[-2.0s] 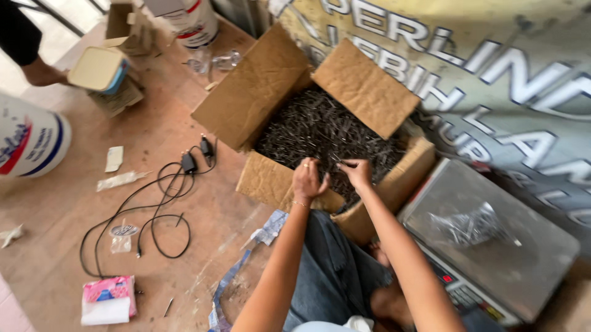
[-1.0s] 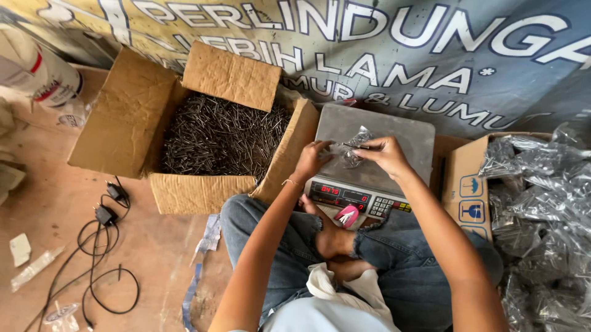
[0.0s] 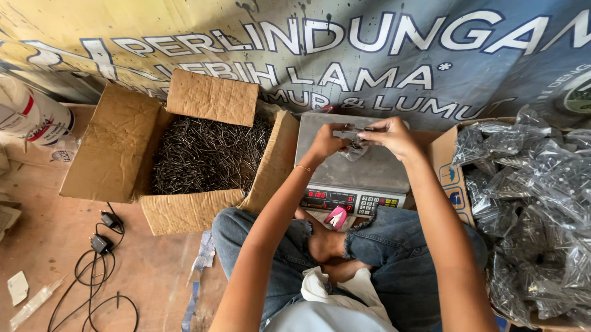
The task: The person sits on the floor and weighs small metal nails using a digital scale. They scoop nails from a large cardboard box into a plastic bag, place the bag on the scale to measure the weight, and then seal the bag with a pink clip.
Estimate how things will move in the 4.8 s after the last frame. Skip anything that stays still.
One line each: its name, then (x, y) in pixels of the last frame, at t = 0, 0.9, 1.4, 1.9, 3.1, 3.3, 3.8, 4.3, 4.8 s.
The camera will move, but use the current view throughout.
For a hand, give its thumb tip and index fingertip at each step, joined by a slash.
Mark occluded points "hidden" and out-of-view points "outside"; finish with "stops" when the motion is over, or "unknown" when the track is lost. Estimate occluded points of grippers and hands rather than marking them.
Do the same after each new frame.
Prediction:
clear plastic bag of nails: (353, 145) (353, 143) (347, 144) (339, 153) stops
left hand: (355, 144)/(357, 128) (357, 136)/(363, 117) (342, 131)/(348, 117) (335, 164)/(330, 158) (327, 156)/(326, 150) (327, 159)/(326, 154) (322, 155)/(323, 151) stops
right hand: (355, 138)/(358, 132) (357, 142)/(355, 123) (372, 137)/(370, 122) (325, 172)/(327, 148) (320, 176)/(326, 175) (333, 167)/(339, 167) (328, 170)/(334, 166) (350, 149)/(342, 153) (333, 156)/(336, 151)

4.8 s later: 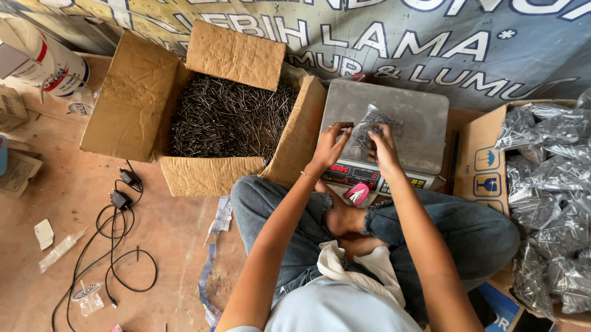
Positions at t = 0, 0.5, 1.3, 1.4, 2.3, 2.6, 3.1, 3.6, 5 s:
left hand: (359, 126)/(362, 122) (358, 127)/(360, 125) (351, 146)/(356, 134) (351, 146)/(356, 133) (358, 137)/(362, 130) (348, 135)/(354, 129) (358, 127)/(355, 129) (360, 128)/(359, 129) (355, 144)/(362, 134)
right hand: (367, 130)/(370, 125) (349, 147)/(353, 148) (357, 156)/(358, 149) (355, 153)/(355, 149) (350, 140)/(358, 137) (354, 152)/(358, 149) (377, 126)/(371, 130) (379, 130)/(373, 133) (373, 148)/(371, 144)

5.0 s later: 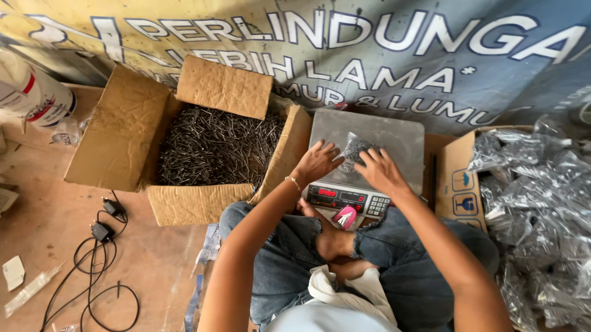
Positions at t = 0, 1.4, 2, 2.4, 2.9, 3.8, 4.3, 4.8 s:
clear plastic bag of nails: (358, 151) (369, 164) stops
left hand: (341, 170)/(348, 161) (367, 158)/(361, 152) (364, 147)/(358, 147) (367, 158)/(365, 150) (367, 154)/(364, 152) (366, 161)/(365, 151) (366, 152)/(365, 154) (368, 150)/(365, 152)
right hand: (358, 173)/(356, 170) (390, 163)/(392, 165) (385, 160)/(387, 159) (385, 163)/(389, 157) (385, 157)/(386, 159) (383, 159)/(386, 153) (384, 154)/(386, 155) (339, 221)/(357, 212)

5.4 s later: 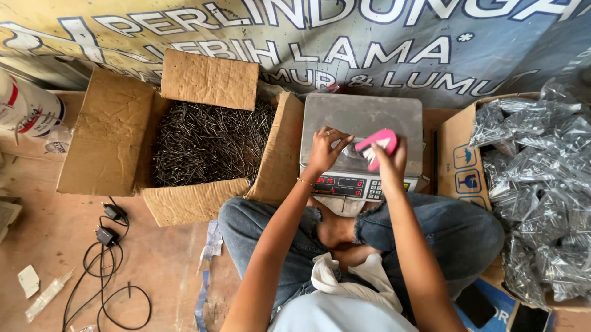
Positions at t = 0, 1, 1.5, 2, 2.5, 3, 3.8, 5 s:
clear plastic bag of nails: (356, 149) (349, 144) (346, 147) (347, 147) (361, 147) (360, 147) (373, 147) (366, 147)
pink stapler: (378, 148) (363, 132) (359, 131) (360, 130) (399, 132) (395, 139) (399, 144) (381, 139)
left hand: (358, 139)/(357, 141) (356, 139)/(354, 138) (354, 140)/(349, 136) (354, 143)/(350, 141) (353, 140)/(349, 139) (355, 135)/(350, 136) (376, 147)/(374, 142) (373, 147)/(369, 143)
right hand: (371, 144)/(388, 137) (361, 123)/(374, 120) (360, 120)/(367, 123) (360, 119)/(364, 125) (394, 121)/(396, 116) (381, 148)/(381, 144) (383, 147)/(383, 145) (380, 142)/(384, 126)

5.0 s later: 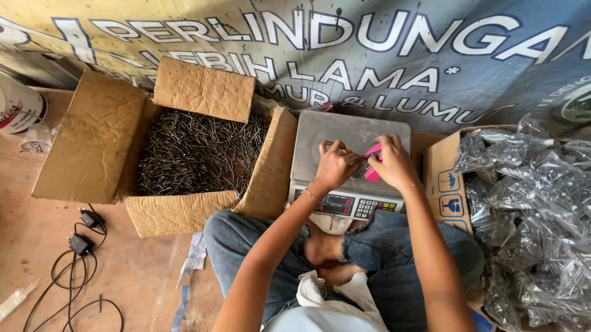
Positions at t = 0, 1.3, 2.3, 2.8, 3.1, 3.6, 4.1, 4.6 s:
pink stapler: (374, 160) (383, 160) (385, 165) (386, 163) (396, 162) (375, 161) stops
left hand: (366, 167)/(362, 163) (362, 162)/(358, 159) (367, 155)/(362, 151) (366, 169)/(364, 163) (364, 167)/(363, 162) (366, 166)/(363, 162) (365, 166)/(362, 163) (370, 177)/(363, 154)
right hand: (373, 163)/(377, 147) (372, 162)/(371, 150) (371, 170)/(370, 167) (373, 166)/(373, 164) (391, 159)/(393, 152) (376, 151)/(376, 138) (369, 145)/(377, 140) (379, 142)/(385, 146)

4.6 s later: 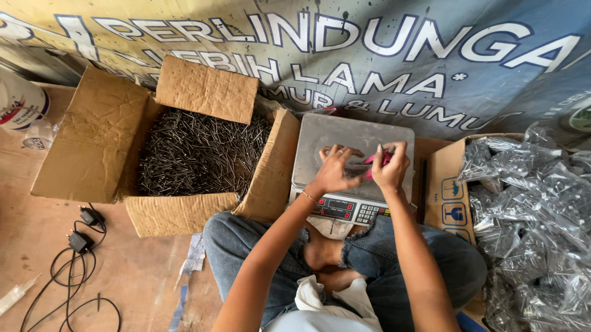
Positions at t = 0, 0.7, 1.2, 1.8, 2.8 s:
pink stapler: (377, 164) (379, 163) (397, 161) (329, 232) (332, 231)
left hand: (371, 183)/(365, 160) (366, 182)/(365, 160) (358, 164)/(358, 161) (357, 188)/(346, 166) (351, 161)/(340, 155)
right hand: (381, 148)/(388, 152) (378, 148)/(392, 152) (413, 138)/(445, 135) (329, 210)/(334, 206) (354, 168)/(368, 165)

